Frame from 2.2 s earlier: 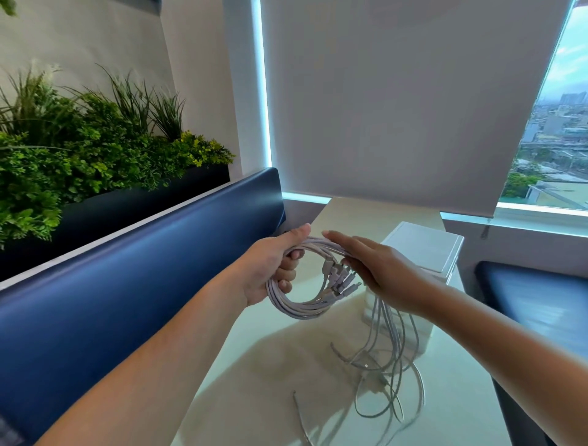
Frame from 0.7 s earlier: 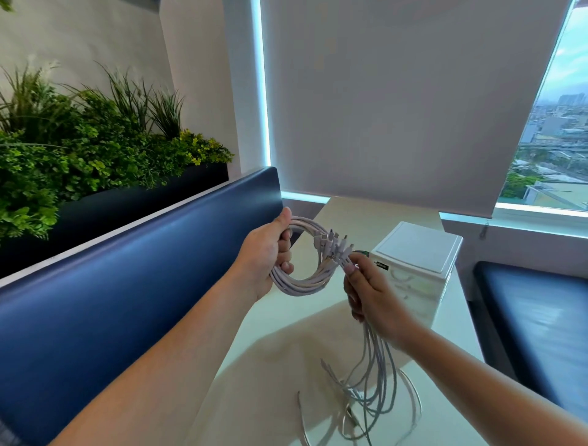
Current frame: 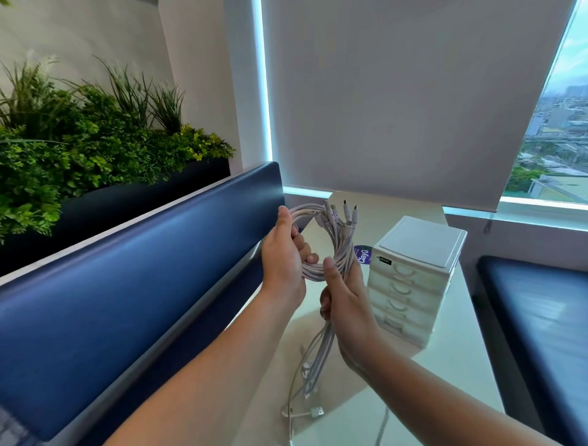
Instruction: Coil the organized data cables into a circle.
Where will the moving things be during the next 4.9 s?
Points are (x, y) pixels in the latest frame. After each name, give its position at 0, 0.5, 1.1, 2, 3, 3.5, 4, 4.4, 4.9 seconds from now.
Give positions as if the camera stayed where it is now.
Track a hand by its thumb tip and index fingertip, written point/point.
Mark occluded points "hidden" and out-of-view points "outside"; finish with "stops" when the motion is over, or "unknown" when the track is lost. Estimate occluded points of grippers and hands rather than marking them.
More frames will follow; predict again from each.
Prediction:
bundle of white data cables: (320, 243) (325, 253) (331, 307) (325, 305) (312, 312) (313, 333) (308, 312) stops
left hand: (284, 208)/(295, 233) (294, 234)/(309, 259) (336, 252)/(329, 299) (350, 266)/(324, 289) (322, 260)/(305, 297) (333, 280)/(306, 315) (316, 260)/(298, 294) (321, 273)/(315, 296) (316, 267)/(300, 293)
right hand: (326, 258)/(326, 250) (334, 265)/(331, 253) (344, 285)/(326, 279) (334, 286)/(326, 271) (345, 260)/(356, 279) (347, 251)/(355, 265) (350, 275)/(345, 283) (349, 274)/(348, 292) (348, 259)/(358, 262)

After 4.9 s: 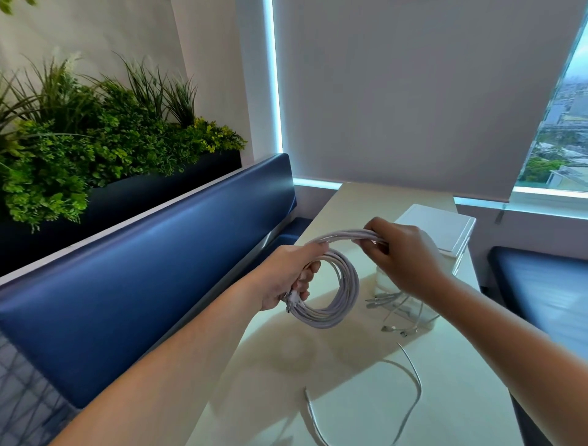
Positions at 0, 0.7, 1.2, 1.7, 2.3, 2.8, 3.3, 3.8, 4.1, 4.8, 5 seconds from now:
bundle of white data cables: (322, 285) (321, 280) (324, 272) (321, 275) (322, 268) (328, 257) (331, 261) (333, 251) (332, 262) (332, 276) (331, 292)
left hand: (329, 246)/(314, 268) (327, 255)/(321, 261) (322, 243)/(322, 251) (324, 246)/(316, 258) (318, 226)/(308, 255) (309, 218)/(312, 246) (303, 233)/(316, 259) (322, 235)/(332, 251) (328, 250)/(328, 258) (338, 264)/(332, 265) (339, 266)/(332, 276)
right hand: (359, 238)/(368, 241) (335, 267)/(343, 265) (336, 272)/(338, 274) (358, 249)/(347, 275) (353, 243)/(360, 267) (336, 275)/(333, 278) (339, 261)/(336, 265) (344, 254)/(342, 256) (345, 261)/(345, 262) (341, 268)/(346, 267) (337, 273)/(336, 273)

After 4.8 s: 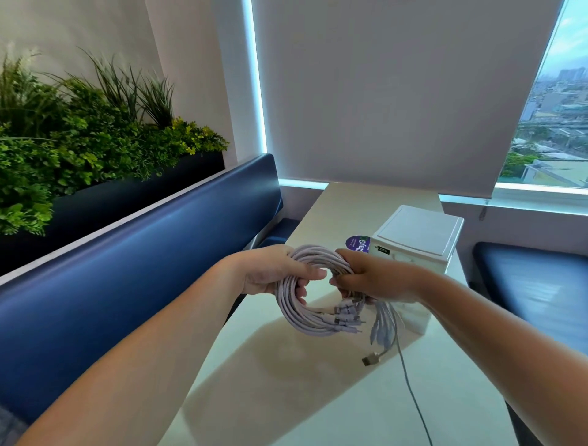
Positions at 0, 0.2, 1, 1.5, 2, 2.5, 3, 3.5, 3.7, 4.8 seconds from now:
bundle of white data cables: (320, 291) (320, 308) (312, 313) (311, 287) (317, 277) (324, 274) (328, 275) (324, 271) (324, 267) (312, 274)
left hand: (326, 278)/(320, 277) (327, 280)/(320, 290) (337, 258)/(312, 283) (321, 248)/(319, 260) (301, 233)/(298, 262) (298, 232)/(304, 258) (306, 231)/(312, 259) (272, 245)/(312, 257) (274, 230)/(314, 254) (297, 223)/(297, 255)
right hand: (330, 281)/(335, 280) (325, 288)/(325, 287) (335, 252)/(353, 266) (353, 240)/(350, 268) (355, 268)/(338, 244) (311, 267)/(323, 239) (340, 272)/(339, 265) (336, 277)/(336, 272) (331, 281)/(339, 280) (341, 283)/(343, 287)

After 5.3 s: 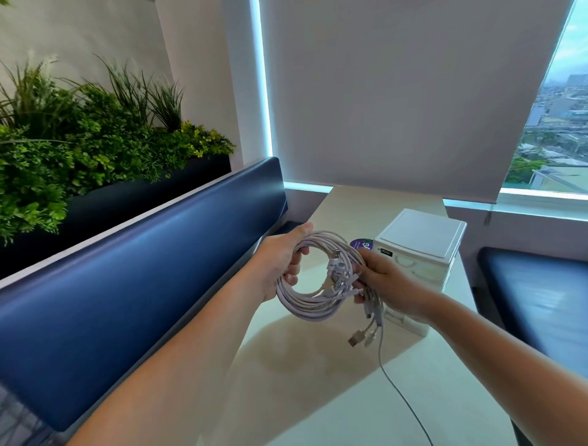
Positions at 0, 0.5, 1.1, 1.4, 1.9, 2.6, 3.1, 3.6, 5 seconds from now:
bundle of white data cables: (318, 276) (331, 264) (332, 284) (326, 285) (301, 285) (294, 280) (298, 291) (302, 287) (307, 298)
left hand: (312, 223)/(306, 252) (303, 219)/(315, 246) (333, 264)/(331, 265) (323, 266)/(320, 265) (301, 262)/(304, 260) (294, 258)/(299, 259) (304, 271)/(304, 264) (309, 268)/(305, 261) (313, 279)/(312, 274)
right hand: (348, 262)/(345, 274) (327, 268)/(334, 246) (342, 275)/(343, 276) (333, 269)/(330, 263) (357, 309)/(345, 294) (344, 314)/(348, 311) (398, 258)/(378, 256) (376, 254)/(373, 261) (341, 261)/(353, 280)

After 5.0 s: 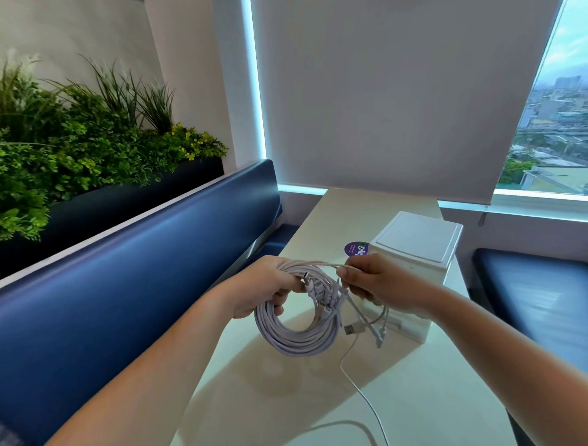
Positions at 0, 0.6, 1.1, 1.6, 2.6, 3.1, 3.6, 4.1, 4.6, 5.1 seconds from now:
bundle of white data cables: (300, 308) (299, 302) (295, 308) (305, 316) (296, 318) (307, 315) (310, 319) (305, 317) (314, 319) (322, 321)
left hand: (305, 288)/(305, 282) (304, 280)/(307, 276) (301, 291)/(301, 286) (310, 299)/(307, 294) (303, 302)/(301, 294) (312, 296)/(312, 293) (316, 301)/(318, 292) (313, 299)/(311, 295) (319, 298)/(314, 295) (328, 303)/(316, 301)
right hand: (334, 269)/(348, 289) (343, 301)/(343, 303) (356, 270)/(362, 275) (346, 271)/(343, 276) (349, 281)/(353, 290) (350, 277)/(357, 267) (350, 302)/(326, 256) (338, 295)/(339, 298) (356, 322)/(358, 323) (347, 300)/(342, 299)

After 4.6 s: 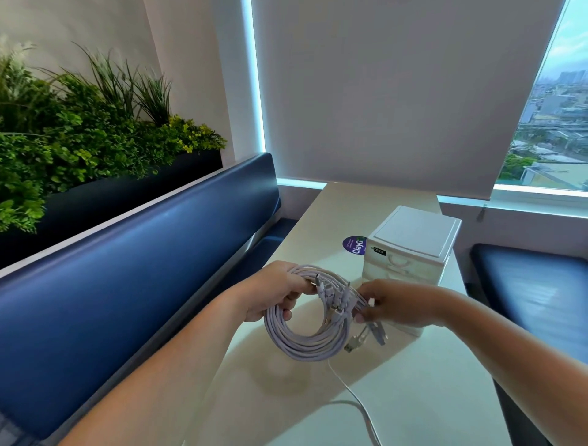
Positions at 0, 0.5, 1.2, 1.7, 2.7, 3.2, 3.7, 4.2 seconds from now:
bundle of white data cables: (310, 313) (318, 314) (321, 312) (324, 313) (323, 293) (329, 291) (330, 290) (329, 296)
left hand: (316, 292)/(310, 289) (324, 297)/(312, 294) (326, 290)/(311, 291) (325, 294)/(328, 302) (313, 274)/(319, 279) (319, 268)/(322, 275) (327, 276)/(327, 275) (324, 280)/(325, 281)
right hand: (352, 316)/(354, 316) (343, 294)/(338, 292) (346, 302)/(330, 294) (342, 311)/(328, 300) (343, 301)/(343, 253) (336, 299)/(340, 273) (339, 292)/(346, 270) (348, 289)/(334, 265)

